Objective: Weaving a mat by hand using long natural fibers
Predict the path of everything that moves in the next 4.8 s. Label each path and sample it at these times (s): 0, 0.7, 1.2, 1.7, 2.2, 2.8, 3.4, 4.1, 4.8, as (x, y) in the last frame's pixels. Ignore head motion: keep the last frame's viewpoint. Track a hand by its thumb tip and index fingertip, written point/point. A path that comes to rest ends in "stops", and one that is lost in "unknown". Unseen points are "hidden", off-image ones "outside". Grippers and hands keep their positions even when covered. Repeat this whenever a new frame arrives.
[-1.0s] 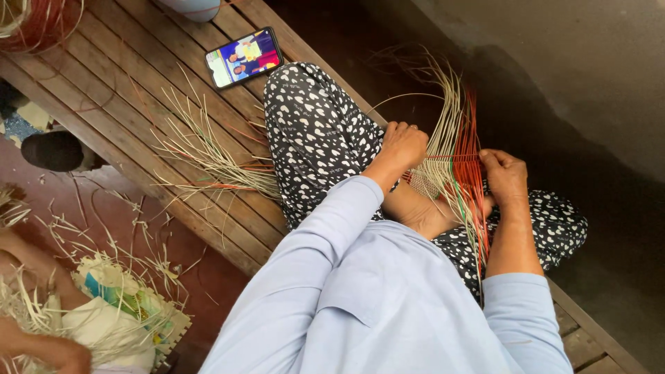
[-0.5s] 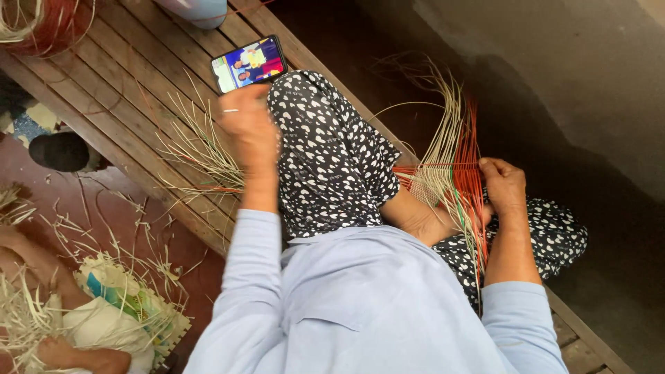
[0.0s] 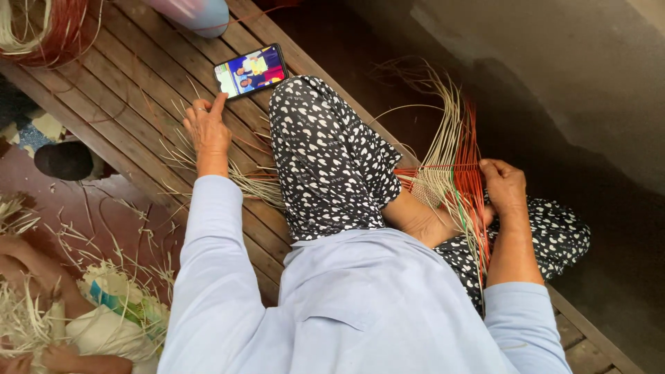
partly woven red and cream fiber mat: (441, 183) (440, 182) (439, 182) (434, 186) (436, 181) (435, 182) (424, 179) (438, 180) (426, 178)
left hand: (217, 117)/(227, 96) (217, 121)/(223, 100) (347, 106)/(361, 97) (426, 163)/(422, 160) (423, 153)/(416, 152) (415, 155)/(408, 150) (408, 149)/(407, 152) (415, 148)/(407, 149) (411, 154)/(411, 153)
right hand: (482, 159)/(481, 159) (481, 159)/(481, 158) (484, 161)/(482, 160) (449, 187)/(441, 168) (449, 205)/(423, 205) (501, 103)/(513, 95) (427, 186)/(439, 165) (477, 63)/(483, 66) (446, 175)/(450, 164)

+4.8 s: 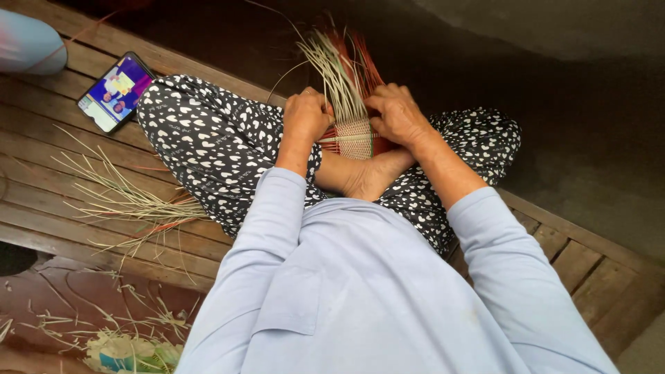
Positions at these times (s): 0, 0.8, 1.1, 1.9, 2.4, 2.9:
right hand: (370, 123)/(368, 110) (342, 133)/(346, 130) (339, 113)/(346, 113) (341, 132)/(346, 125) (341, 118)/(348, 114) (340, 128)/(338, 118)

